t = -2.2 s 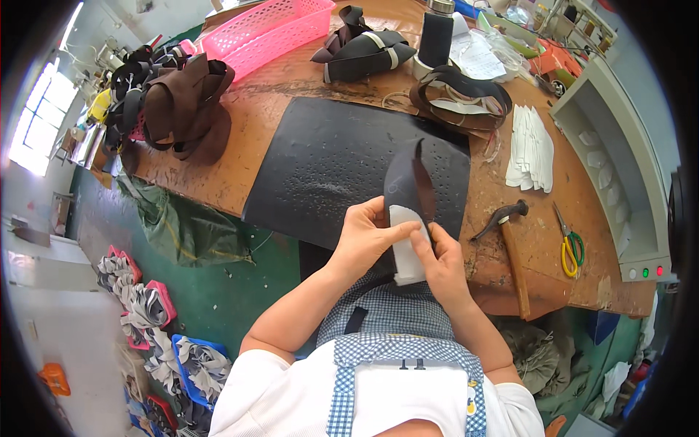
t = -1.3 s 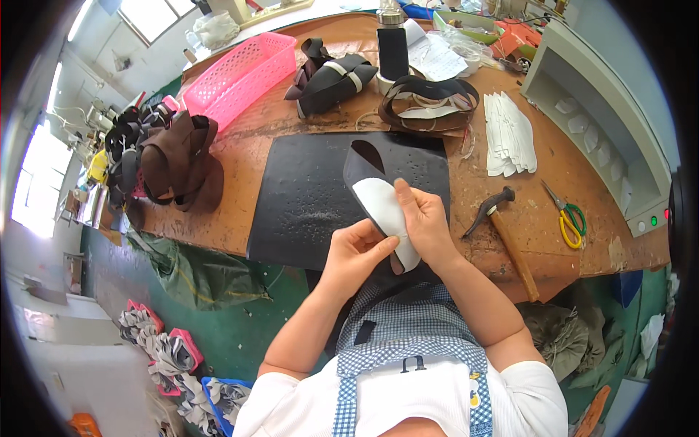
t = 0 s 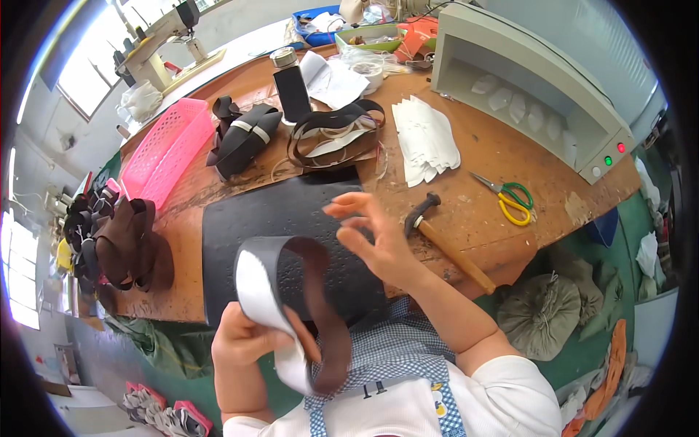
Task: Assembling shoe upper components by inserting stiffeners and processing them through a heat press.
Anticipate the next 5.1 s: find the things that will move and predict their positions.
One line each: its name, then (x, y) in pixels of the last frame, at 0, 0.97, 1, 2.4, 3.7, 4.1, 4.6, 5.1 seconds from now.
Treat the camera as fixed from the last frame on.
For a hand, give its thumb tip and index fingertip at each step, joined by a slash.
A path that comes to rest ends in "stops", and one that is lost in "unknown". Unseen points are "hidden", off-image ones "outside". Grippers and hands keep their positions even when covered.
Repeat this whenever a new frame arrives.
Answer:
dark shoe upper with white stiffener: (286, 306) (335, 88) (350, 91) (340, 99) stops
large bundle of dark shoe uppers: (247, 138) (247, 138) (247, 138) (260, 178) (248, 161) stops
small bundle of gray shoe uppers: (223, 120) (223, 120) (223, 120) (229, 142) (211, 221) (191, 239) (203, 215) (203, 215)
gray and brown shoe upper loop: hidden hidden hidden hidden hidden hidden (127, 193) (269, 230)
left hand: (285, 341)/(297, 321) (328, 110)/(291, 101) (339, 110)/(296, 97) (211, 161)/(212, 154) (189, 209)/(203, 220) (173, 231)/(177, 241) (97, 170)/(96, 180) (277, 198)/(265, 208)
right hand: (342, 227)/(341, 208) (376, 60)/(381, 44) (379, 65)/(384, 44) (291, 219)/(276, 206) (360, 247)/(344, 219) (379, 264)/(370, 241) (457, 153)/(457, 148) (444, 152)/(447, 149)

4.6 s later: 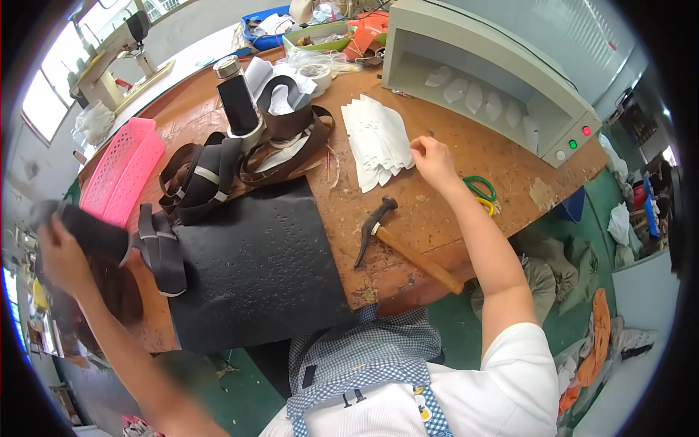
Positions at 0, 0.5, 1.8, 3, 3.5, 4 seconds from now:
gray and brown shoe upper loop: (85, 231) (227, 253) (237, 250) stops
white stiffener piece: hidden hidden (390, 142) (389, 142) (391, 139) (442, 126)
left hand: (54, 212)/(55, 220) (229, 219)/(219, 231) (400, 189)/(399, 168) (353, 128)/(344, 108) (358, 129)/(350, 108) (366, 128)/(364, 111)
right hand: (412, 151)/(412, 146) (399, 151)/(401, 147) (391, 127)/(387, 122) (356, 113)/(359, 108) (365, 105)/(369, 101) (462, 117)/(470, 121)

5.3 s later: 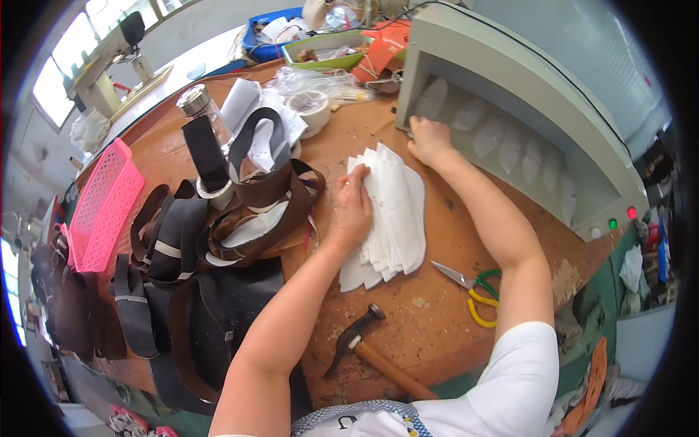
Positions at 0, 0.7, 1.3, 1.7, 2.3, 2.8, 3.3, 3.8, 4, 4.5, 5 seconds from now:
white stiffener piece: (532, 162) (532, 162) (532, 162) (532, 162) (532, 162) (532, 162) (533, 150) (504, 137) (533, 166) outside (244, 436)
yellow and green scissors: (475, 291) (475, 288) (411, 157) stops
left hand: (362, 192)/(365, 167) (360, 181)/(351, 157) (331, 380)/(338, 370) (319, 388)/(322, 381) (319, 393)/(323, 386) (320, 392)/(324, 386) (315, 393)/(317, 387) (334, 391)/(334, 386) (336, 389)/(336, 384) outside (233, 407)/(248, 401)
right hand: (410, 137)/(415, 130) (497, 298)/(499, 289) (422, 168)/(420, 157) (525, 182)/(532, 173) (559, 212)/(558, 212) (525, 178)/(528, 178) (520, 167)/(519, 166) (529, 144)/(531, 142) (563, 135)/(557, 123) outside (264, 413)/(250, 414)

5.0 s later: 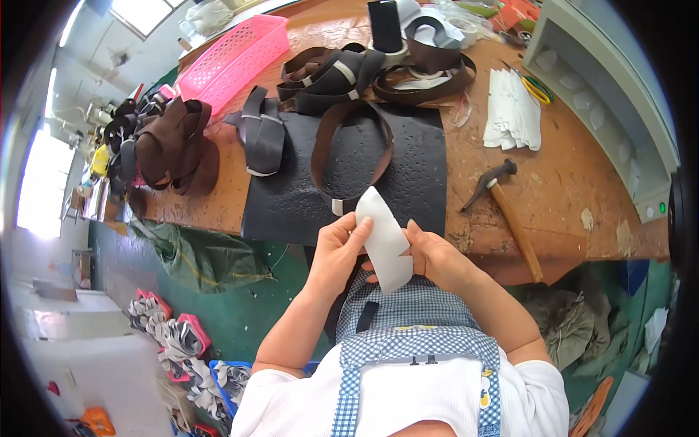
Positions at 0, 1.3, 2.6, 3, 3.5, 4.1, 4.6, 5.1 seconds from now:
gray and brown shoe upper loop: (352, 155) (376, 160) (372, 161) (369, 156) (369, 156) (373, 162) (371, 161) (368, 174)
white stiffener piece: (383, 240) (441, 194) (418, 179) (415, 168) (414, 168) (416, 182) (414, 182) (408, 195)
left hand: (367, 218)/(380, 221) (403, 176)/(398, 178) (386, 169)/(393, 173) (383, 168)/(392, 175) (377, 173)/(388, 179) (393, 177)/(402, 182) (390, 180)/(399, 183) (395, 215)/(391, 202)
right hand: (413, 219)/(372, 242) (442, 204)/(437, 181) (437, 172)/(421, 160) (445, 149)/(410, 158) (434, 159)/(406, 172) (416, 194)/(415, 166) (412, 195)/(411, 166) (411, 183)/(415, 153)

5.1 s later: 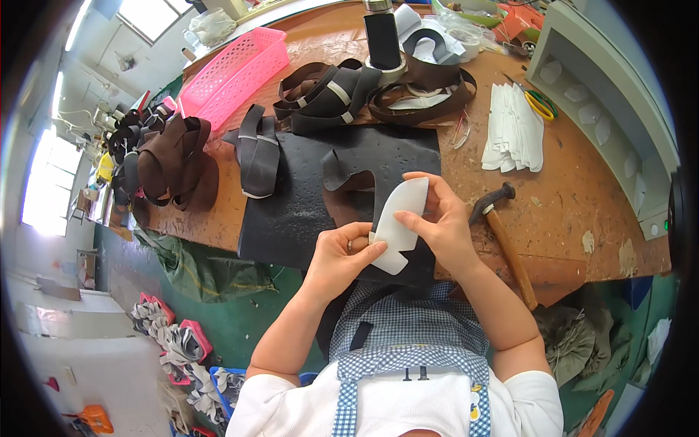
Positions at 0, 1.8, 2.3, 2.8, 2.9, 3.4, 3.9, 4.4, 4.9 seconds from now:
gray and brown shoe upper loop: (360, 199) (349, 215) (348, 219) (365, 207) (350, 199) (387, 172) (400, 190) (397, 193) (398, 204)
white stiffener piece: (398, 224) (365, 251) (359, 254) (355, 250) (344, 241) (389, 189) (409, 206) (378, 231) (378, 245)
left hand: (384, 244)/(382, 229) (365, 263)/(365, 250) (360, 271)/(358, 242) (343, 262)/(339, 239) (330, 253)/(339, 227) (385, 211)/(360, 194) (400, 264)/(395, 223) (363, 243)/(360, 236) (376, 244)/(369, 230)
right hand: (400, 213)/(406, 180) (373, 228)/(377, 199) (387, 207)/(397, 185) (391, 220)/(407, 185) (425, 199)/(440, 177) (394, 215)/(392, 189) (425, 174)/(395, 179) (399, 190)/(382, 215) (383, 278)/(380, 247)

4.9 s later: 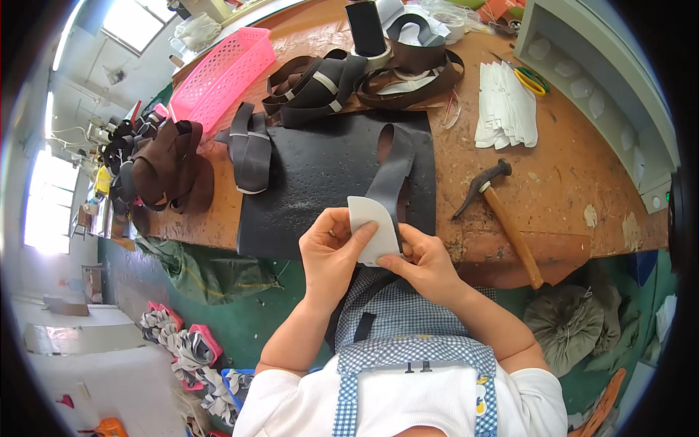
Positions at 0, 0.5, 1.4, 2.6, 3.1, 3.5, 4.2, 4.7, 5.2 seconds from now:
gray and brown shoe upper loop: (391, 186) (393, 185) (385, 201) (364, 175) (354, 174) (357, 175) (361, 192) (345, 220) (369, 228)
white stiffener piece: (374, 229) (383, 235) (390, 254) (374, 187) (360, 196) (365, 205) (366, 222) (339, 234) (325, 237)
left hand: (371, 228)/(363, 215) (380, 228)/(374, 218) (386, 229)/(366, 199) (384, 210)/(388, 203) (361, 212)/(360, 196) (363, 222)/(363, 206) (348, 214)/(355, 201) (347, 224)/(346, 211) (309, 213)/(314, 201)
right hand: (382, 263)/(377, 231) (386, 268)/(383, 242) (393, 273)/(390, 259) (403, 145)/(390, 177) (378, 187)/(375, 195) (368, 165)/(359, 194) (374, 205)/(374, 209) (408, 172)/(404, 187) (421, 215)/(406, 204)

